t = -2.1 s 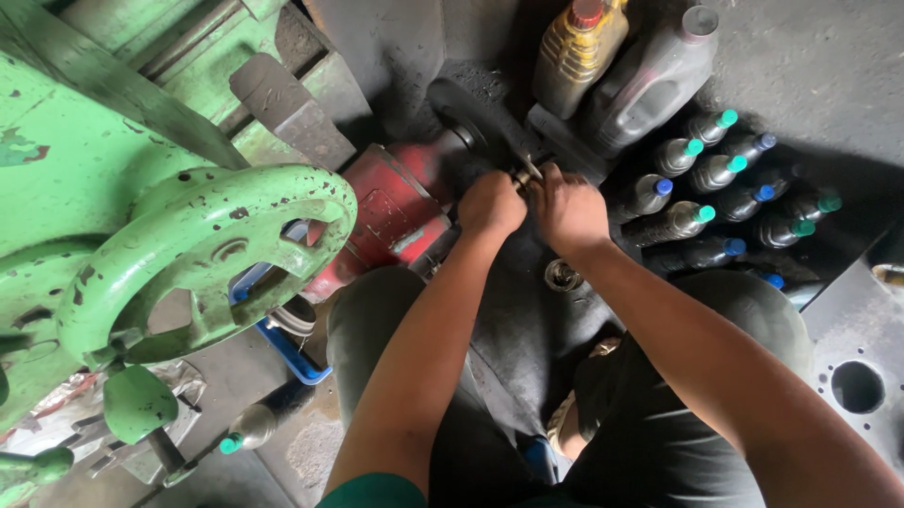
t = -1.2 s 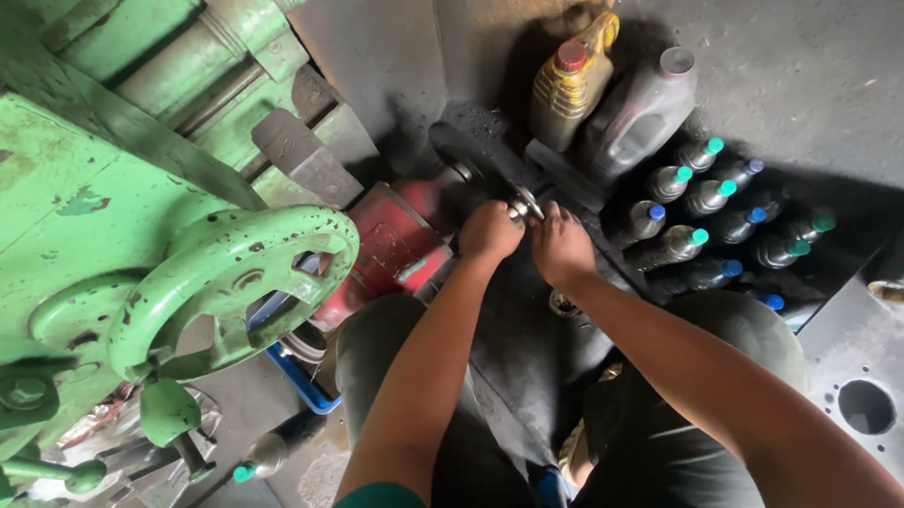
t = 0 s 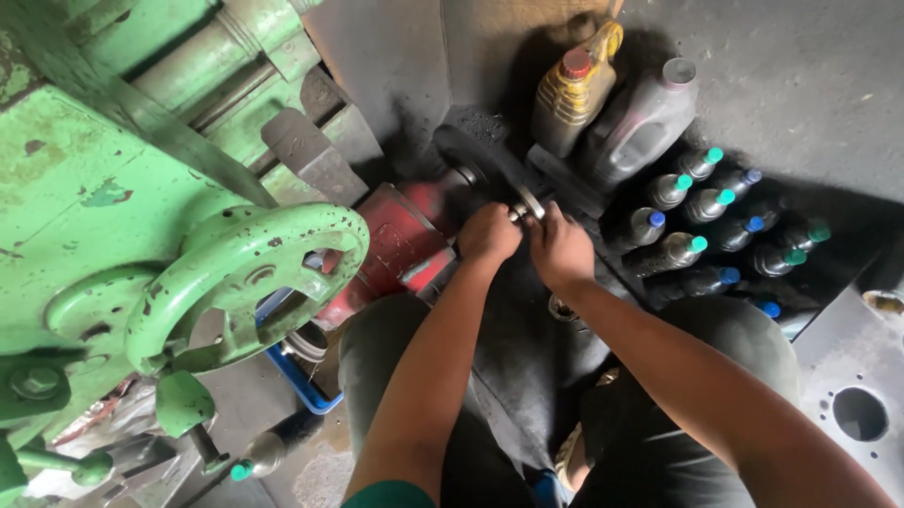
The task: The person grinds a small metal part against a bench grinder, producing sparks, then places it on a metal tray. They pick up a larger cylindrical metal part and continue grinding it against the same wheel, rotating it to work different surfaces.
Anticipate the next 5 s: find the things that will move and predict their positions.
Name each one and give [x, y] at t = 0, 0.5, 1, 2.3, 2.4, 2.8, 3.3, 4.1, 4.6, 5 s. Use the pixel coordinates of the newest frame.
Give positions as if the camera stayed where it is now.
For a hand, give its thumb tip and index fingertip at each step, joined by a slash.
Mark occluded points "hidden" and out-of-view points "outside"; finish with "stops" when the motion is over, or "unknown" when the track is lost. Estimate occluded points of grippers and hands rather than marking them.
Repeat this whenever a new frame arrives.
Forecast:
metal shaft with round flange disc: [530, 206] [533, 210] [533, 210] [527, 210] [524, 212] [526, 211] [526, 211] [523, 208] [549, 196] [539, 211]
left hand: [516, 222]/[508, 222] [526, 226]/[513, 225] [522, 232]/[512, 226] [515, 230]/[508, 224] [518, 224]/[506, 224] [518, 226]/[506, 228] [520, 228]/[506, 227] [510, 232]/[502, 227] [525, 206]/[514, 227] [492, 206]/[503, 227]
right hand: [531, 218]/[545, 208] [540, 225]/[551, 209] [537, 227]/[547, 220] [525, 223]/[540, 212] [518, 217]/[538, 209] [528, 226]/[543, 209] [530, 226]/[541, 212] [524, 222]/[539, 219] [550, 212]/[546, 212] [535, 229]/[543, 233]

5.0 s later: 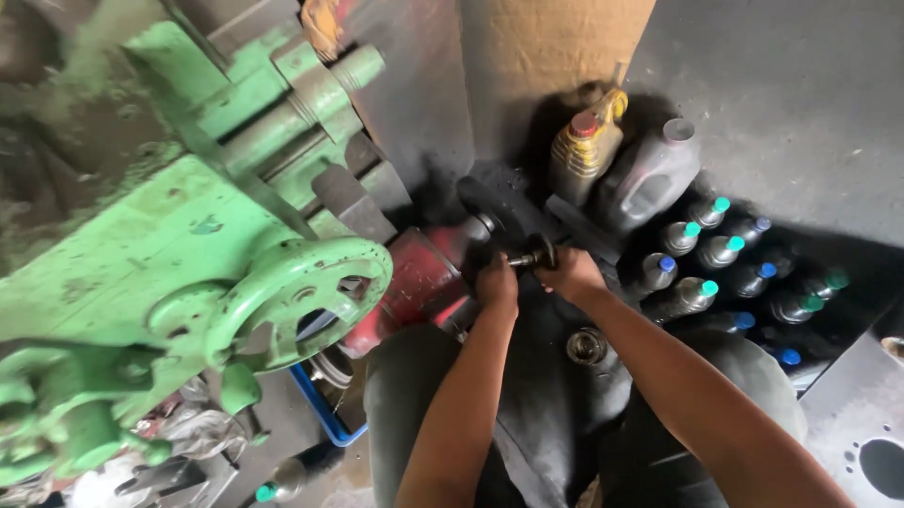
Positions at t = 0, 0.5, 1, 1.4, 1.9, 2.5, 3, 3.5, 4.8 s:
metal shaft with round flange disc: [542, 255] [534, 256] [534, 254] [532, 244] [531, 236] [525, 226] [530, 251] [531, 247] [537, 253]
left hand: [500, 251]/[511, 271] [494, 260]/[503, 278] [493, 256]/[507, 274] [495, 244]/[506, 261] [494, 234]/[503, 249] [488, 234]/[497, 237] [494, 255]/[504, 268] [494, 250]/[505, 270] [501, 256]/[500, 260]
right hand: [538, 272]/[545, 276] [531, 271]/[536, 271] [529, 270]/[536, 269] [529, 261]/[537, 256] [529, 253]/[536, 243] [524, 242]/[531, 222] [531, 264]/[539, 252] [533, 263]/[536, 259] [537, 265]/[542, 274]

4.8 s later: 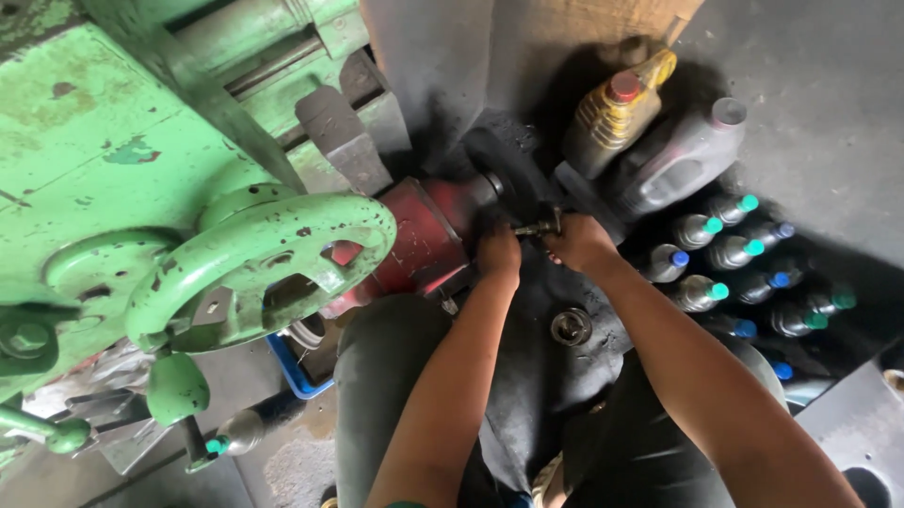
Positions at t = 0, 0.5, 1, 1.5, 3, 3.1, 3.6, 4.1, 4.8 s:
metal shaft with round flange disc: [548, 224] [551, 211] [552, 169] [554, 190] [555, 206] [552, 210] [558, 172] [556, 204] [546, 227]
left hand: [505, 222]/[502, 226] [511, 208]/[516, 223] [527, 188]/[532, 212] [523, 200]/[531, 222] [508, 205]/[513, 217] [504, 211]/[508, 226] [525, 178]/[526, 192] [517, 209]/[510, 197] [507, 223]/[507, 235]
right hand: [549, 239]/[553, 250] [556, 229]/[558, 236] [552, 194]/[556, 196] [552, 215]/[561, 211] [550, 225]/[567, 210] [550, 231]/[564, 219] [559, 194]/[563, 192] [546, 221]/[551, 229] [538, 246]/[550, 258]

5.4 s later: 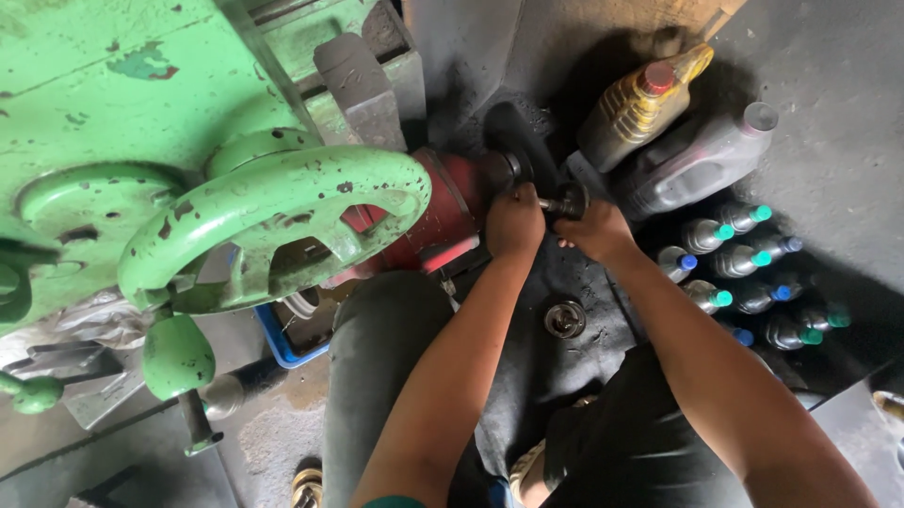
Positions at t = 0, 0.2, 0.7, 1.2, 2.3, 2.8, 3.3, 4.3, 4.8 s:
metal shaft with round flange disc: [568, 203] [572, 201] [578, 193] [581, 192] [556, 226] [581, 242] [590, 192] [570, 217] [576, 195]
left hand: [525, 185]/[534, 205] [526, 180]/[535, 197] [535, 175]/[540, 195] [535, 175]/[540, 192] [534, 215]/[533, 218] [582, 225]/[557, 218] [580, 199]/[568, 221] [518, 206]/[520, 222] [524, 182]/[532, 201]
right hand: [558, 226]/[566, 237] [560, 229]/[565, 235] [564, 223]/[572, 221] [566, 220]/[574, 206] [544, 228]/[556, 238] [589, 253]/[586, 247] [593, 220]/[594, 210] [560, 237]/[567, 227] [567, 219]/[584, 212]

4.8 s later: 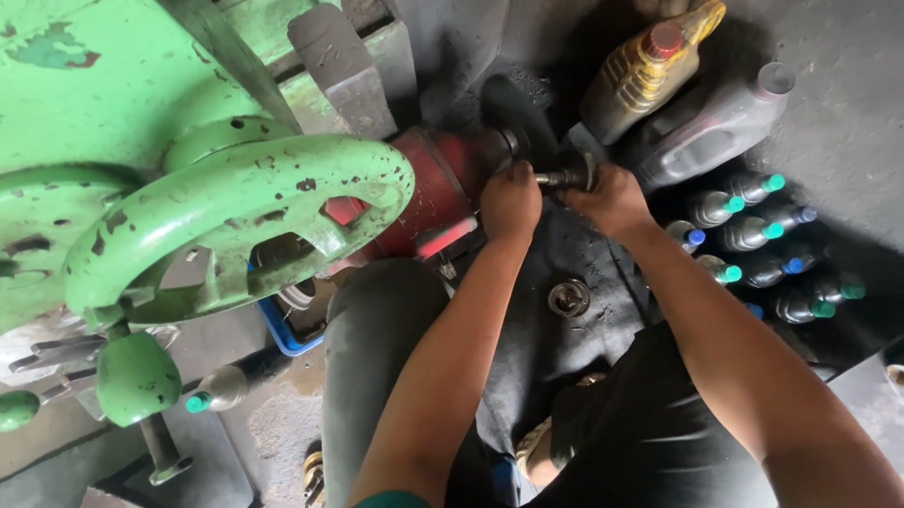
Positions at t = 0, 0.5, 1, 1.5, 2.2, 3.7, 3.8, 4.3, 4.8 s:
metal shaft with round flange disc: [578, 174] [587, 134] [574, 151] [556, 200] [599, 159] [603, 148] [595, 155] [590, 193] [576, 200]
left hand: [523, 162]/[531, 182] [568, 147]/[557, 163] [531, 152]/[539, 175] [506, 199]/[508, 212] [581, 157]/[573, 177] [593, 165]/[590, 183] [583, 180]/[568, 174] [560, 204]/[553, 204] [524, 195]/[526, 210]
right hand: [568, 199]/[586, 191] [583, 165]/[581, 136] [564, 180]/[563, 185] [546, 219]/[555, 228] [585, 186]/[585, 185] [604, 176]/[614, 166] [591, 192]/[593, 191] [584, 219]/[588, 224] [565, 221]/[568, 230]

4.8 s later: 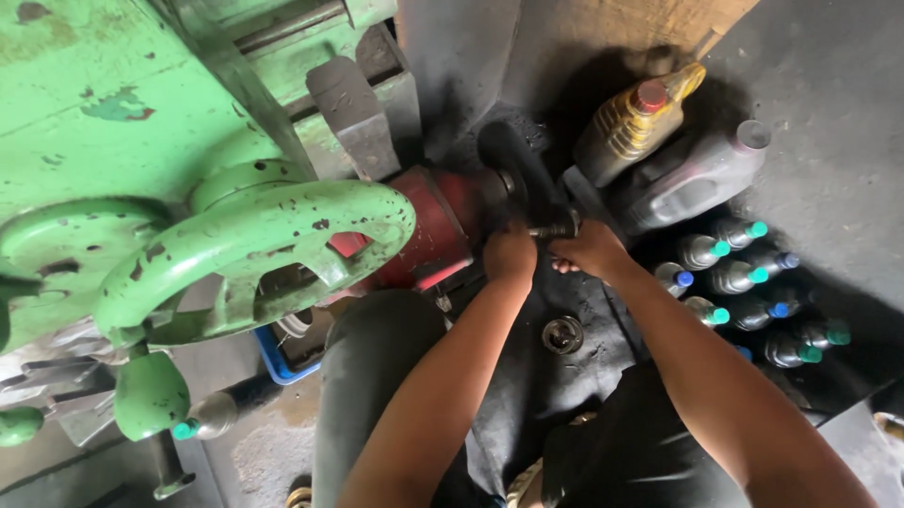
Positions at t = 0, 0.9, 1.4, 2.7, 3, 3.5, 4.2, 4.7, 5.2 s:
metal shaft with round flange disc: [564, 227] [583, 199] [551, 226] [553, 234] [558, 225] [585, 203] [557, 241] [693, 193] [691, 232]
left hand: [515, 221]/[517, 236] [556, 205]/[547, 219] [501, 228]/[505, 243] [507, 230]/[504, 236] [505, 218]/[508, 239] [552, 210]/[555, 226] [508, 227]/[514, 250] [620, 198]/[599, 167] [643, 240]/[644, 213]
right hand: [553, 246]/[556, 255] [576, 227]/[579, 208] [542, 249]/[551, 258] [547, 254]/[553, 260] [550, 247]/[555, 248] [580, 231]/[589, 217] [551, 260]/[562, 261] [665, 222]/[651, 199] [659, 255]/[662, 228]

